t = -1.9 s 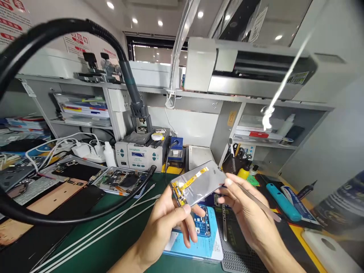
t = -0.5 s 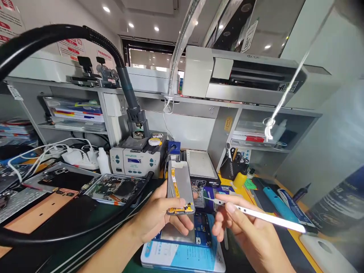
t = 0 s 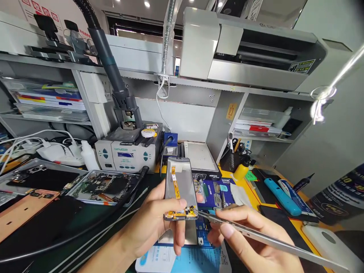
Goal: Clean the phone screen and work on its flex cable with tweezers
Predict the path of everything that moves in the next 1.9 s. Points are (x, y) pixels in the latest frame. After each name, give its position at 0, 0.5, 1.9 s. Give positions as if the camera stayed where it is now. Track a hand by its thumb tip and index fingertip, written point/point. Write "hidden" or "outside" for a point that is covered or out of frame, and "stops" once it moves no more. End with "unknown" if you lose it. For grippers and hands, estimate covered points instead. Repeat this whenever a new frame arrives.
phone screen with orange flex cable: (180, 188) (183, 191) (190, 205)
metal tweezers: (259, 237) (254, 242) (276, 267)
left hand: (188, 198)/(192, 186) (192, 200)/(194, 192) (193, 213)/(209, 213)
right hand: (221, 227)/(217, 224) (216, 227)/(215, 230) (220, 239)/(220, 248)

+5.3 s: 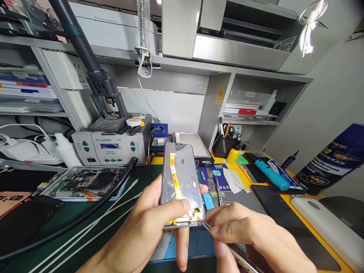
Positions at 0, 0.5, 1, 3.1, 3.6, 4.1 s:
left hand: (192, 196)/(200, 188) (193, 195)/(203, 191) (190, 195)/(201, 184) (190, 195)/(200, 184) (194, 198)/(201, 196) (195, 196)/(198, 186)

